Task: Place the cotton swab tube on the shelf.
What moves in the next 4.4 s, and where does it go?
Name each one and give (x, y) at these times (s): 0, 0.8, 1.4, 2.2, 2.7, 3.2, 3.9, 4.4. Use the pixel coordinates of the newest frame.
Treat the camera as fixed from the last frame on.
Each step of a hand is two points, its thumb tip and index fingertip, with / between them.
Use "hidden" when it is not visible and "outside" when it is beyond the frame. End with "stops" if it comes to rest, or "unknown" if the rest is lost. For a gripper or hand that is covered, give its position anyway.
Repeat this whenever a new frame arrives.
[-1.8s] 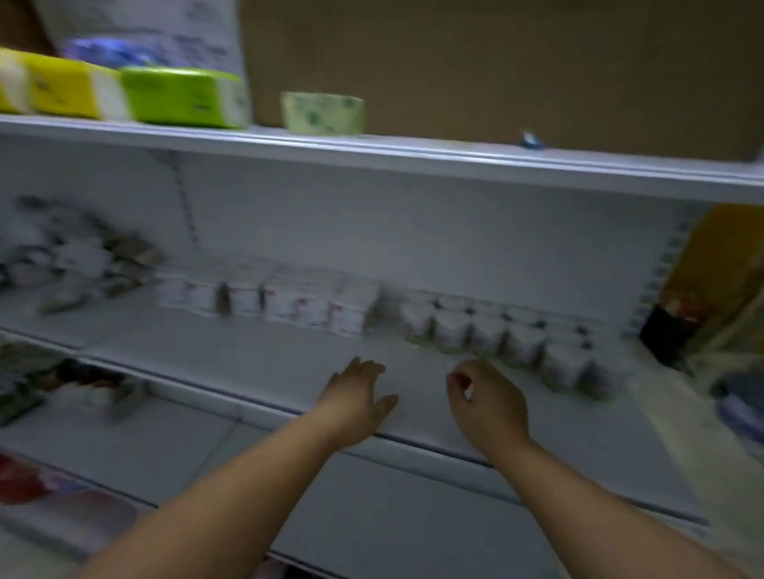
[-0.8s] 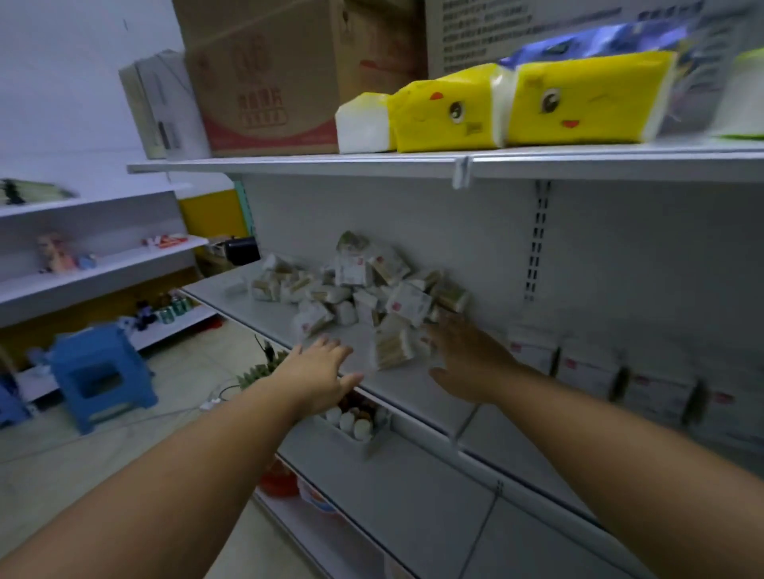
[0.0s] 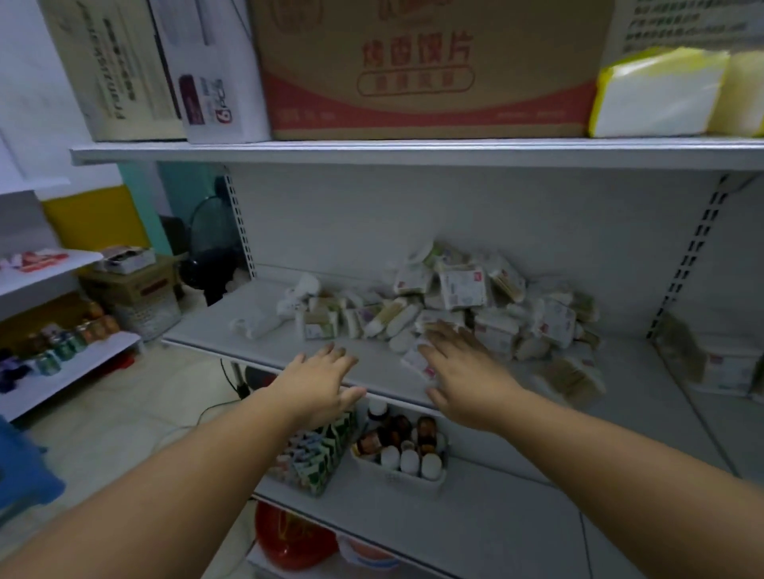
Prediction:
heart-shaped cotton swab tube: (306, 288) (306, 288) (307, 259) (548, 370) outside outside outside outside
heart-shaped cotton swab tube: (318, 325) (311, 322) (327, 280) (609, 383) outside hidden outside outside
left hand: (366, 384)/(358, 350) (275, 292)/(286, 270) (310, 273)/(316, 253) (559, 315)/(605, 373) outside outside outside outside
right hand: (421, 380)/(415, 334) (313, 332)/(316, 309) (340, 274)/(341, 274) (640, 391)/(621, 379) outside unknown

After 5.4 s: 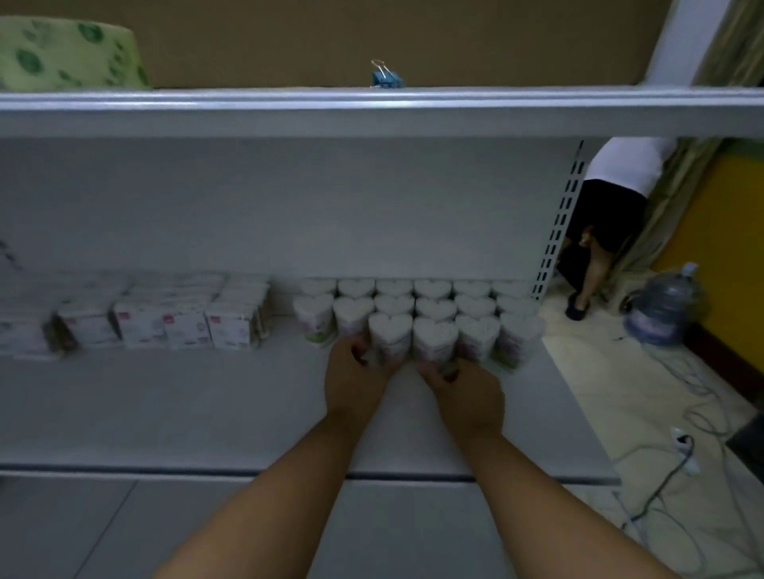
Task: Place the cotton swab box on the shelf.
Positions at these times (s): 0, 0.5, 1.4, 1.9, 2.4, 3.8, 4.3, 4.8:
heart-shaped cotton swab tube: (389, 337) (338, 351) hidden hidden hidden hidden hidden hidden
heart-shaped cotton swab tube: (433, 341) (375, 360) hidden hidden hidden hidden hidden hidden
left hand: (405, 353)/(379, 342) (104, 378)/(110, 328) outside outside outside outside outside outside
right hand: (422, 361)/(443, 388) (179, 390)/(205, 353) outside outside outside outside outside outside

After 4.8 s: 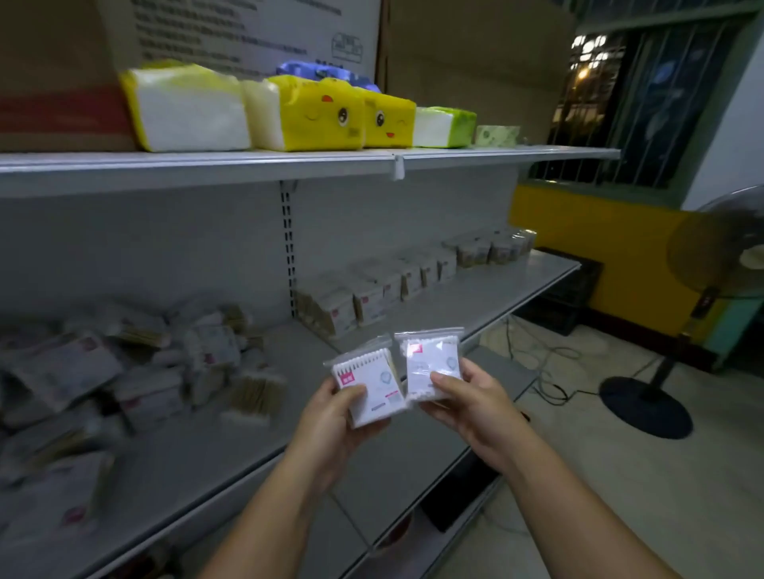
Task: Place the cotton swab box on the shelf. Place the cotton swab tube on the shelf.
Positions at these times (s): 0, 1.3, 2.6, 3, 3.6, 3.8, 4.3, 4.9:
flat white cotton swab box: (368, 383) (396, 293) hidden hidden hidden hidden hidden hidden
flat white cotton swab box: (431, 364) (422, 283) hidden hidden hidden hidden hidden hidden
left hand: (363, 389)/(368, 369) (399, 315)/(389, 293) (136, 430)/(79, 388) outside outside outside outside outside
right hand: (427, 376)/(422, 358) (427, 286)/(429, 262) (228, 371)/(182, 332) outside outside outside outside outside

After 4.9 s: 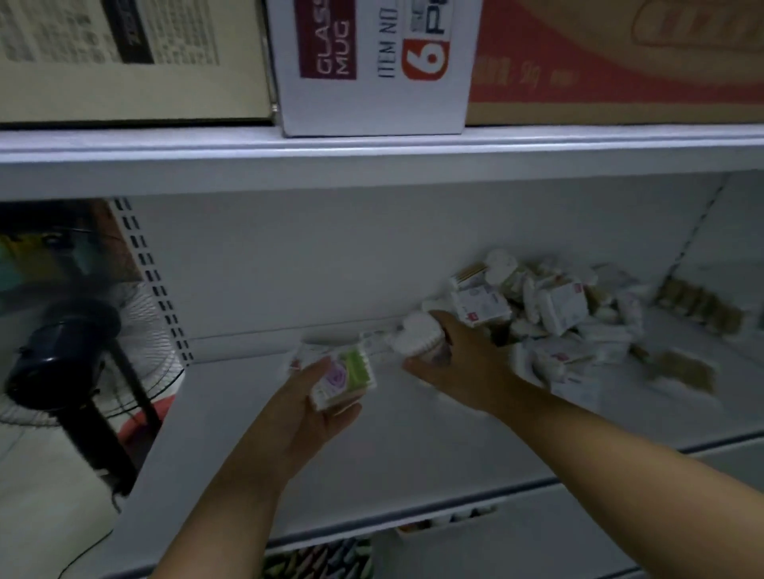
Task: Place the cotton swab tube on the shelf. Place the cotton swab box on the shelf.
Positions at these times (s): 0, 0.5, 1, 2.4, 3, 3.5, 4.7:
heart-shaped cotton swab tube: (343, 378) (690, 398) outside outside outside stops
heart-shaped cotton swab tube: (421, 338) (701, 372) outside outside outside stops
left hand: (333, 364)/(342, 356) (717, 404)/(676, 374) outside outside outside outside (731, 487)/(655, 436)
right hand: (402, 362)/(411, 322) (692, 371)/(673, 355) outside outside outside outside (738, 449)/(687, 411)

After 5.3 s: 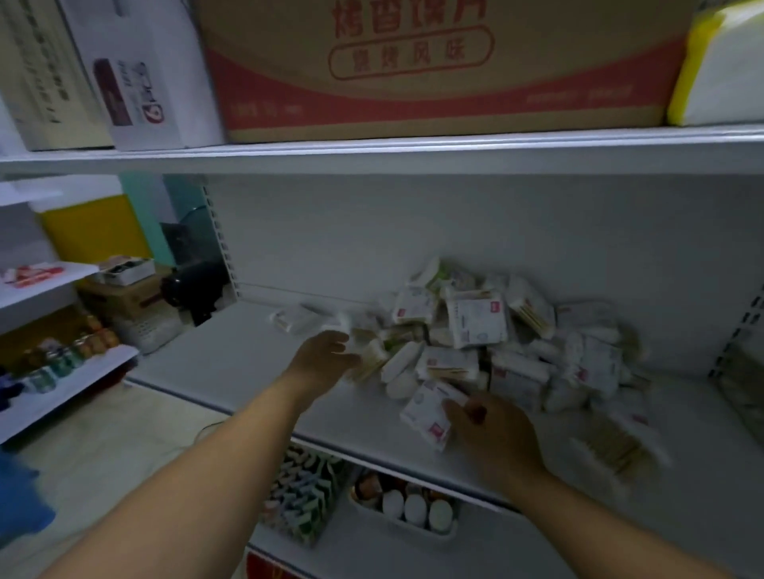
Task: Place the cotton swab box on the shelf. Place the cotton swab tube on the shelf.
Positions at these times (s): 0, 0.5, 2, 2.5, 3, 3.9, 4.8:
flat white cotton swab box: (368, 361) (347, 348) outside outside outside outside hidden
flat white cotton swab box: (432, 413) (432, 425) outside outside outside outside hidden
left hand: (361, 353)/(351, 333) (338, 358)/(339, 349) outside outside outside outside outside/(708, 414)
right hand: (446, 401)/(473, 431) (447, 402)/(462, 427) outside outside outside outside outside

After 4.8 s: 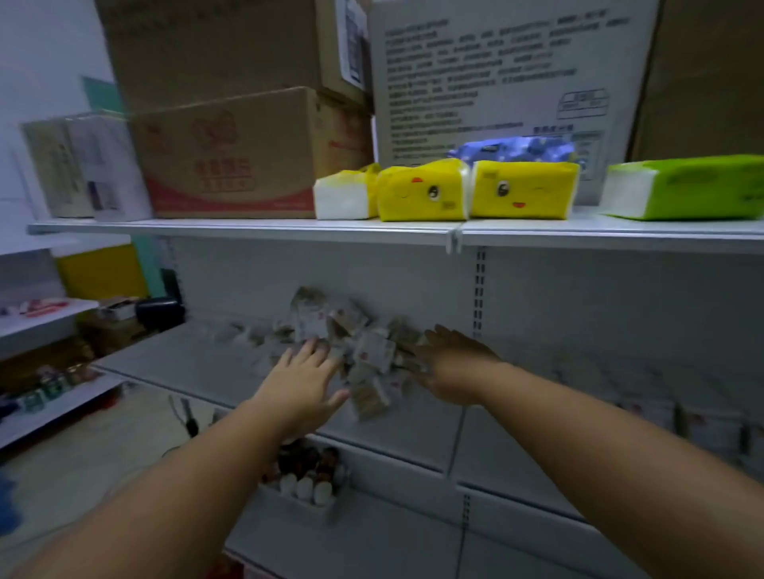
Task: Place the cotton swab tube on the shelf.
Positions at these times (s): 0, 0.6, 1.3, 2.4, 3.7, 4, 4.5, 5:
heart-shaped cotton swab tube: (307, 298) (307, 298) (298, 299) (213, 323) (236, 293) (300, 305) (531, 437) outside
heart-shaped cotton swab tube: hidden hidden hidden (270, 334) (279, 289) (335, 307) (619, 466) outside
left hand: (351, 384)/(344, 350) (258, 368)/(260, 341) (290, 314)/(303, 280) (220, 336)/(212, 321) (232, 296)/(243, 292) (300, 320)/(304, 305) (533, 476)/(540, 441) outside
right hand: (407, 370)/(405, 338) (319, 331)/(326, 323) (328, 316)/(329, 303) (269, 336)/(270, 329) (266, 302)/(282, 292) (319, 324)/(332, 311) (578, 474)/(619, 471) outside

